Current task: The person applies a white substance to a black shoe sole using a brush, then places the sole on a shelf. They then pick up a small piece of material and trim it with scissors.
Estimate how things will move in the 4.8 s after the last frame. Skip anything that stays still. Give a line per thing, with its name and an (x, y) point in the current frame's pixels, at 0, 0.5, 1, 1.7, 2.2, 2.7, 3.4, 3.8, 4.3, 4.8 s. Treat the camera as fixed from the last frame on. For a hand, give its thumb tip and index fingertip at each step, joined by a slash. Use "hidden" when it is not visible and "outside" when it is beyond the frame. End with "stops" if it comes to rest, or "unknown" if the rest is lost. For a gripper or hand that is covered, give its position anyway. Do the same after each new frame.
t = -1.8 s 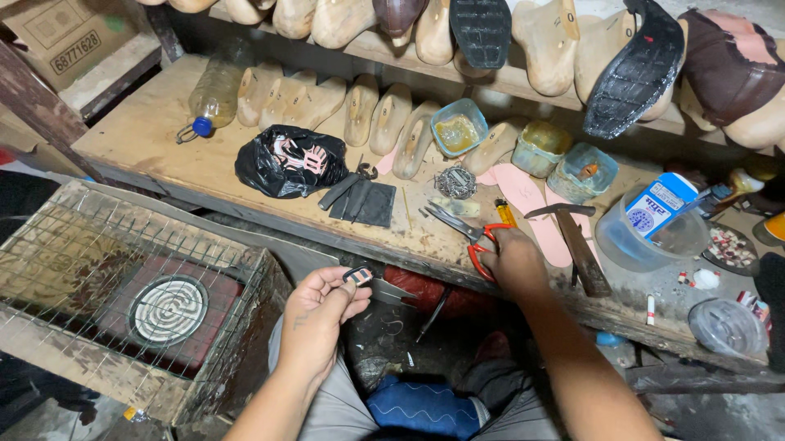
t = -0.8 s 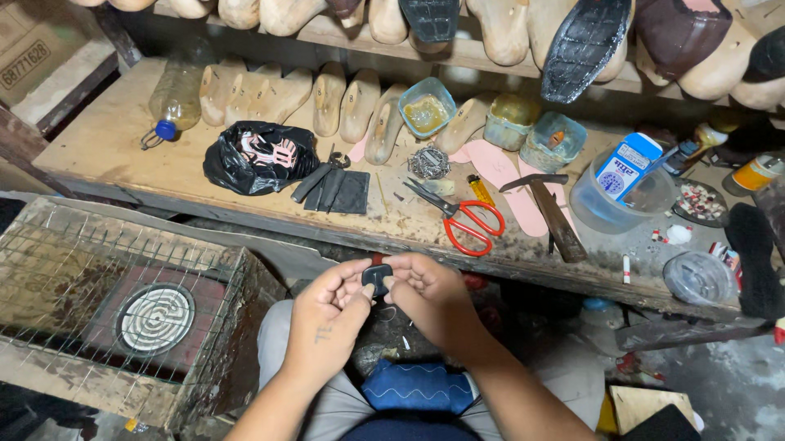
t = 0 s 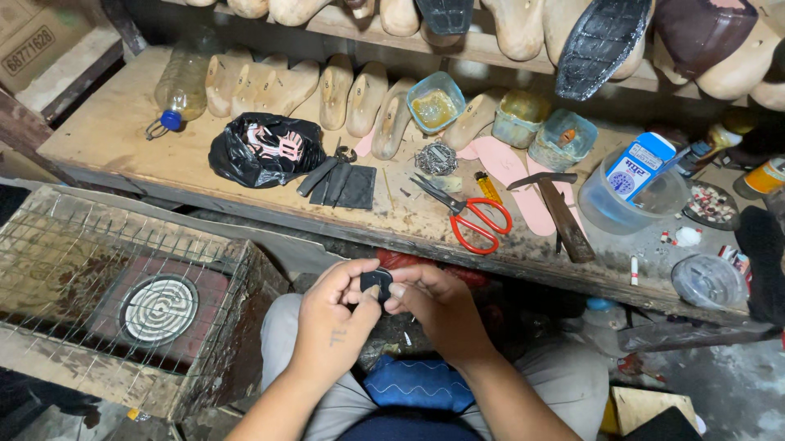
small black and pink buckle: (375, 284) (381, 279) (392, 272) (392, 268) (393, 268) (394, 270) (390, 275) (397, 279) (397, 265) (390, 268)
left hand: (375, 295)/(375, 266) (379, 294)/(378, 270) (375, 283)/(379, 257) (371, 280)/(382, 268) (372, 279)/(382, 269) (377, 279)/(382, 260) (377, 276)/(379, 253) (390, 299)/(390, 267) (393, 292)/(396, 271) (374, 275)/(390, 273)
right hand: (400, 290)/(390, 282) (398, 298)/(390, 284) (393, 298)/(403, 272) (400, 300)/(397, 284) (400, 300)/(387, 287) (401, 284)/(400, 254) (413, 290)/(403, 274) (407, 287)/(412, 265) (404, 289)/(407, 276) (399, 289)/(398, 265)

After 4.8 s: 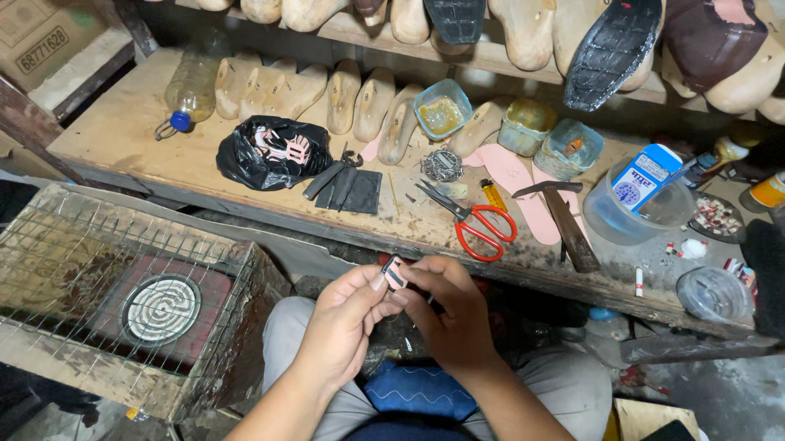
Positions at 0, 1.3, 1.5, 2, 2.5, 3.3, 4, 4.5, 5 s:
small black and pink buckle: (395, 273) (397, 274) (404, 279) (403, 281) (395, 277) (392, 287) (397, 286) (379, 252) (378, 240)
wooden-handled hammer: (564, 222) (564, 222) (564, 222) (564, 222) (564, 222) (564, 222) (564, 222) (562, 216) (566, 199)
left hand: (378, 279)/(395, 278) (386, 279)/(401, 275) (390, 289)/(403, 279) (387, 290)/(395, 273) (384, 287)/(389, 274) (398, 303)/(404, 289) (397, 295)/(406, 286) (379, 255)/(378, 240) (375, 244)/(373, 227)
right hand: (403, 294)/(403, 270) (416, 296)/(419, 270) (410, 292)/(412, 274) (417, 296)/(413, 279) (413, 287)/(405, 275) (412, 287)/(406, 274) (410, 281)/(408, 275) (552, 230)/(583, 211) (572, 222)/(580, 217)

